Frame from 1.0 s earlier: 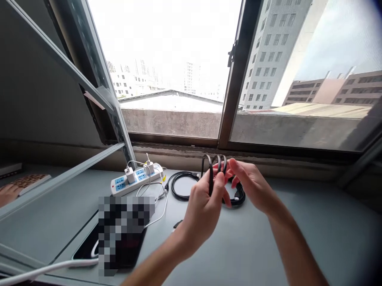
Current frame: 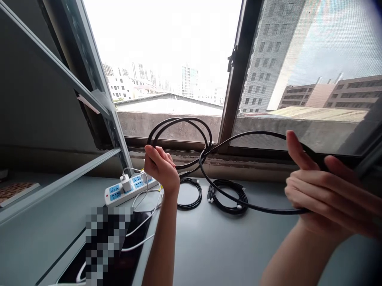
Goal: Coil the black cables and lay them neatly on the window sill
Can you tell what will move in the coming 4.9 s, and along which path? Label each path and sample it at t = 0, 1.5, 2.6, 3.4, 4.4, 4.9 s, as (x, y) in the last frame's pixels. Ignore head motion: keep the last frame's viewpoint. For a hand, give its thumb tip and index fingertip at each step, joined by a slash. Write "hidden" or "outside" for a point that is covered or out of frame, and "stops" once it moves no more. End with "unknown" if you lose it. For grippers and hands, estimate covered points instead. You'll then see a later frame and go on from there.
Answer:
thick black HDMI cable: (224, 159) (214, 163) (236, 176) (241, 180) (239, 183) (242, 175)
left hand: (144, 144)/(162, 160) (129, 142)/(145, 160) (244, 176)/(219, 206) (219, 172)/(215, 141) (215, 156)/(205, 180) (234, 173)/(234, 207)
right hand: (322, 162)/(286, 138) (312, 155)/(284, 145) (239, 165)/(222, 161) (242, 181)/(233, 183) (250, 178)/(280, 201) (249, 175)/(268, 203)

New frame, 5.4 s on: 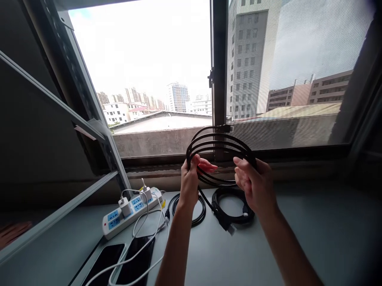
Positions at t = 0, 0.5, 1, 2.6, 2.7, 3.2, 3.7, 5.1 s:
thick black HDMI cable: (221, 159) (217, 169) (211, 176) (220, 184) (219, 185) (212, 178) (204, 184) (237, 203)
left hand: (197, 151)/(201, 162) (198, 160)/(200, 155) (201, 166)/(201, 166) unknown
right hand: (234, 159)/(248, 179) (230, 161)/(232, 143) (221, 164)/(220, 162) (228, 200)/(243, 212) (229, 194)/(241, 209) (223, 168)/(218, 144) (217, 165)/(209, 148) unknown

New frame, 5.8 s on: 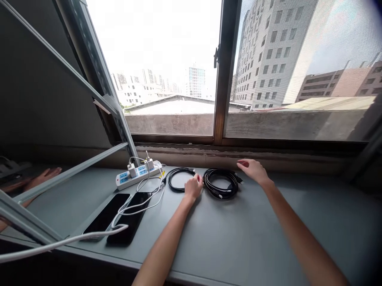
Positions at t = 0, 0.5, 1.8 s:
right hand: (238, 165)/(238, 164) (251, 186)/(253, 192) (251, 187)/(254, 193)

